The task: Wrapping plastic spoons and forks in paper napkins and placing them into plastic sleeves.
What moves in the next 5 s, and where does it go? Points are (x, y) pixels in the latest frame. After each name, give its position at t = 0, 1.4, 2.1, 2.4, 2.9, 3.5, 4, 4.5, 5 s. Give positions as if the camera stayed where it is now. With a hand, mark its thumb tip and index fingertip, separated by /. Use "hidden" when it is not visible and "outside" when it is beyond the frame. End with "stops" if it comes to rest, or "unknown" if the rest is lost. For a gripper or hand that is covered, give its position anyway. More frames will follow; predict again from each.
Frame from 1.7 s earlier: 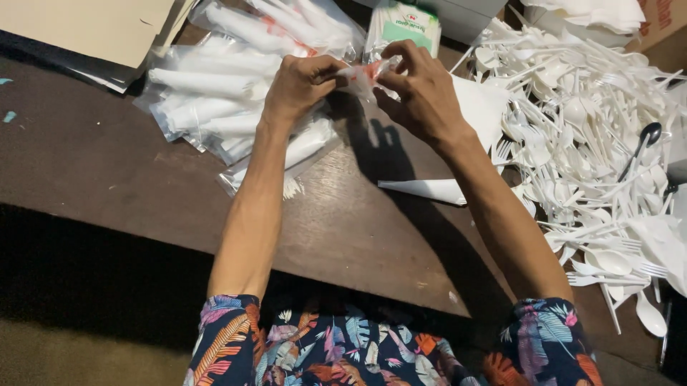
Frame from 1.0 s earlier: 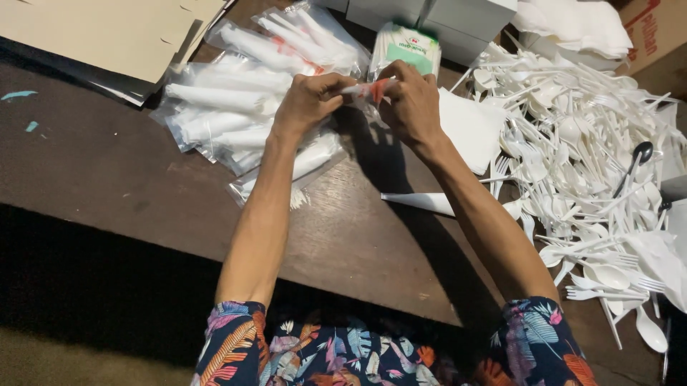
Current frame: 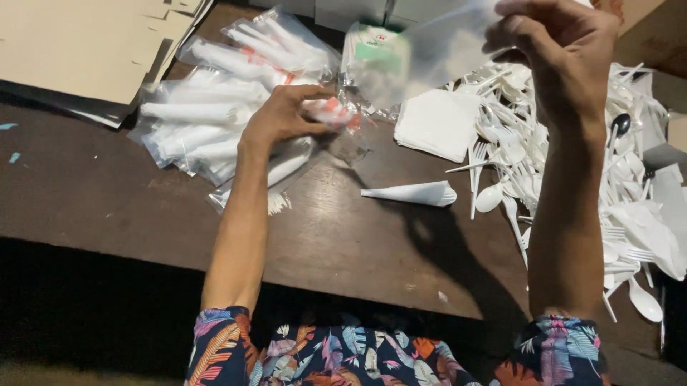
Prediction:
clear plastic sleeve: (440, 51) (390, 148) (406, 118) (412, 118) (429, 116) (423, 119) (372, 122) (361, 136) (359, 141)
left hand: (333, 132)/(332, 93) (429, 134)/(443, 124) (455, 98)/(444, 82) (453, 102)/(455, 98) (459, 110)/(469, 85) (444, 136)/(427, 123) (381, 143)/(375, 124) (368, 152)/(366, 133) (370, 158)/(364, 140)
right hand: (509, 18)/(498, 13) (459, 132)/(453, 118) (469, 114)/(468, 98) (478, 117)/(460, 99) (442, 142)/(453, 98) (446, 135)/(448, 109) (449, 152)/(446, 133) (418, 190)/(414, 173) (413, 199)/(410, 189)

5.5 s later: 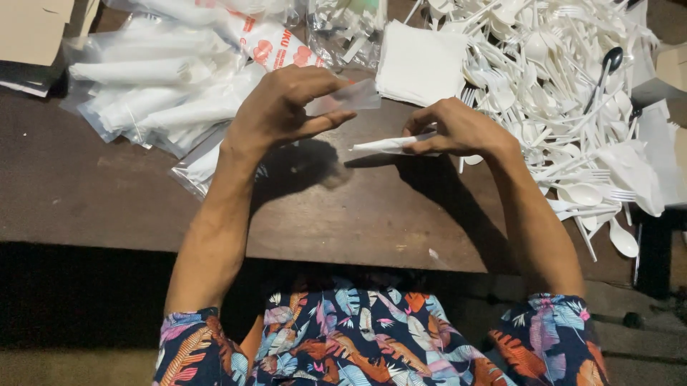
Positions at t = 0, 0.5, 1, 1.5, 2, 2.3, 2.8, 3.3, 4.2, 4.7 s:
clear plastic sleeve: (341, 101) (345, 107) (345, 112) (349, 124) (352, 149) (357, 146) (357, 129) (364, 130) stops
napkin-wrapped spoon and fork: (401, 144) (444, 112) (433, 111) (411, 122) (406, 131) (416, 109) (415, 71) (415, 82) (397, 100) (368, 126)
left hand: (352, 117)/(346, 96) (356, 125)/(352, 96) (358, 131)/(357, 99) (372, 154)/(383, 100) (382, 149)/(394, 114) (381, 132)/(389, 112) (375, 104)/(377, 79) (382, 116)/(383, 96) (384, 116)/(376, 87) (384, 113)/(376, 87)
right hand: (412, 155)/(410, 143) (468, 128)/(465, 110) (454, 127)/(455, 112) (427, 131)/(423, 120) (418, 140)/(416, 129) (424, 122)/(418, 81) (449, 79)/(465, 63) (425, 77)/(441, 41) (426, 77)/(434, 59) (397, 103)/(405, 83)

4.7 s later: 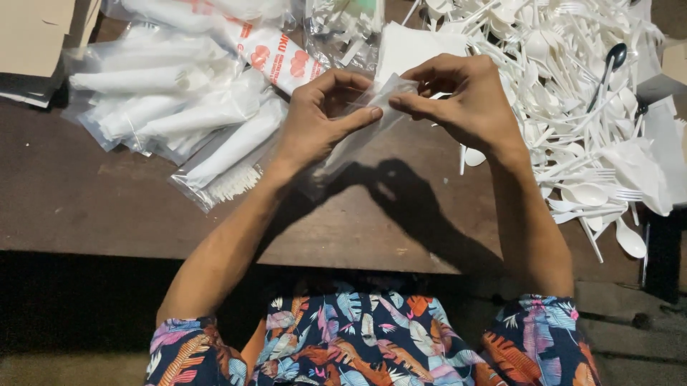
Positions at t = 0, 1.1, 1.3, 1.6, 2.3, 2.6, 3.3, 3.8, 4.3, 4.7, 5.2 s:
clear plastic sleeve: (357, 134) (361, 146) (355, 146) (326, 117) (300, 97) (313, 107) (342, 123) (352, 134) (352, 135) (351, 139) (353, 141)
napkin-wrapped spoon and fork: (363, 127) (361, 146) (355, 146) (326, 117) (301, 99) (313, 109) (343, 125) (352, 136) (350, 139) (349, 144) (351, 146)
paper-wrapped toothpick: hidden hidden hidden hidden (360, 71) (408, 48) (493, 15) (469, 36) (437, 72) (398, 78) (367, 100)
left hand: (379, 113)/(370, 87) (383, 128)/(378, 116) (374, 123)/(371, 110) (345, 97)/(343, 80) (315, 72)/(311, 54) (330, 82)/(327, 68) (360, 100)/(361, 93) (372, 112)/(374, 107) (374, 119)/(376, 105) (372, 118)/(370, 107) (376, 122)/(374, 111)
right hand: (391, 104)/(399, 83) (404, 114)/(406, 111) (420, 84)/(417, 80) (358, 84)/(367, 73) (351, 73)/(352, 68) (413, 38)/(415, 31) outside (503, 16)/outside (476, 50)/(478, 35) (429, 66)/(437, 52) (394, 87)/(402, 75)

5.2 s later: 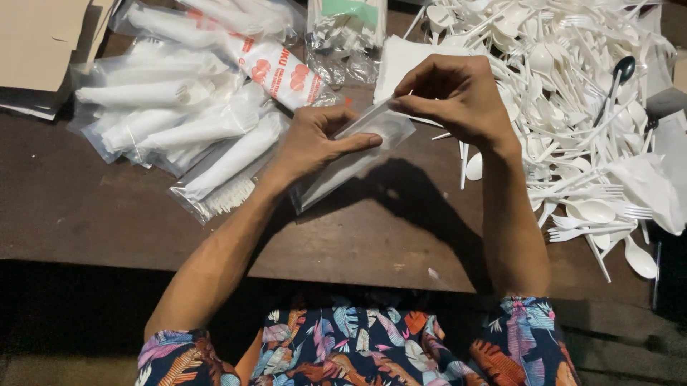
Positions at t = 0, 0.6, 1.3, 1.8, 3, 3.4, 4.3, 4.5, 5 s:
clear plastic sleeve: (350, 159) (345, 163) (347, 163) (346, 161) (377, 122) (371, 123) (370, 123) (371, 124) (375, 126)
napkin-wrapped spoon and fork: (348, 164) (345, 168) (347, 166) (346, 166) (377, 127) (375, 128) (373, 130) (374, 131) (379, 131)
left hand: (372, 141)/(371, 129) (369, 137)/(366, 126) (365, 136)/(365, 118) (365, 133)/(364, 126) (361, 112)/(362, 101) (362, 117)/(361, 108) (362, 118)/(360, 110) (370, 129)/(363, 101) (374, 133)/(369, 117)
right hand: (390, 106)/(399, 95) (377, 109)/(376, 82) (356, 114)/(357, 71) (359, 116)/(349, 73) (381, 92)/(398, 53) (372, 110)/(378, 71) (370, 110)/(381, 60) (371, 109)/(382, 59) (371, 109)/(386, 57)

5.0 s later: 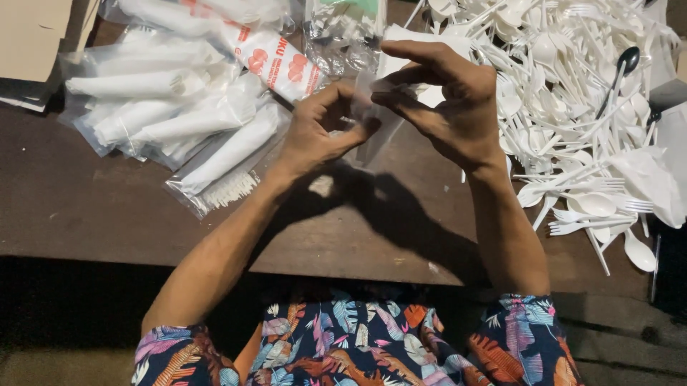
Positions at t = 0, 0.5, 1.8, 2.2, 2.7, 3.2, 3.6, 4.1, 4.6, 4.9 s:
clear plastic sleeve: (376, 118) (375, 113) (388, 109) (387, 100) (407, 2) outside outside stops
napkin-wrapped spoon and fork: (379, 123) (377, 119) (391, 109) (389, 100) (408, 5) outside outside stops
left hand: (374, 125)/(368, 109) (369, 124)/(365, 104) (382, 137)/(382, 134) (361, 134)/(369, 117) (348, 98)/(310, 65) (353, 154)/(350, 137) (347, 154)/(334, 136) (366, 135)/(367, 130) (449, 110)/(441, 103) (530, 49)/(548, 34)
right hand: (371, 100)/(387, 46) (373, 98)/(387, 43) (430, 65)/(435, 52) (432, 83)/(434, 45) (478, 2)/outside outside (265, 28)/(280, 24) (585, 76)/(584, 67) (574, 102)/(567, 88) (570, 111)/(569, 94)

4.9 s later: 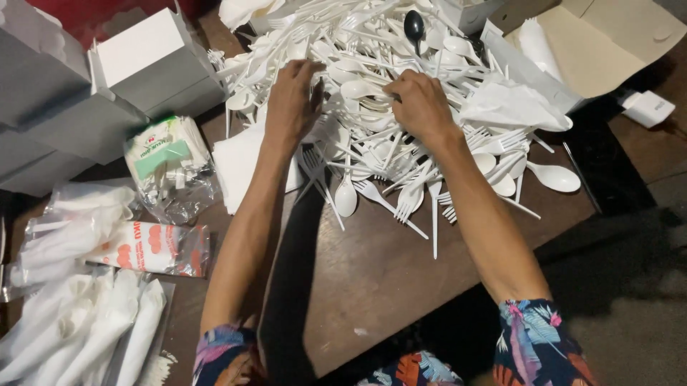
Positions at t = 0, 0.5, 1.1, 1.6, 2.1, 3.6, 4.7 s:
white plastic spoon: (370, 91) (370, 91) (387, 89) (386, 42) (353, 63) (363, 88) (365, 81)
white plastic fork: hidden hidden (342, 18) (307, 47) (340, 67) (369, 92) (371, 84)
left hand: (319, 86)/(322, 67) (345, 24)/(356, 5) (341, 25)/(346, 8) (305, 38)/(302, 33) (343, 61)/(334, 49) (279, 187)/(279, 177) (251, 170)/(219, 156)
right hand: (397, 101)/(386, 88) (405, 105)/(385, 92) (394, 97)/(381, 85) (405, 71)/(399, 55) (374, 87)/(369, 85) (381, 99)/(380, 89) (387, 97)/(383, 84)

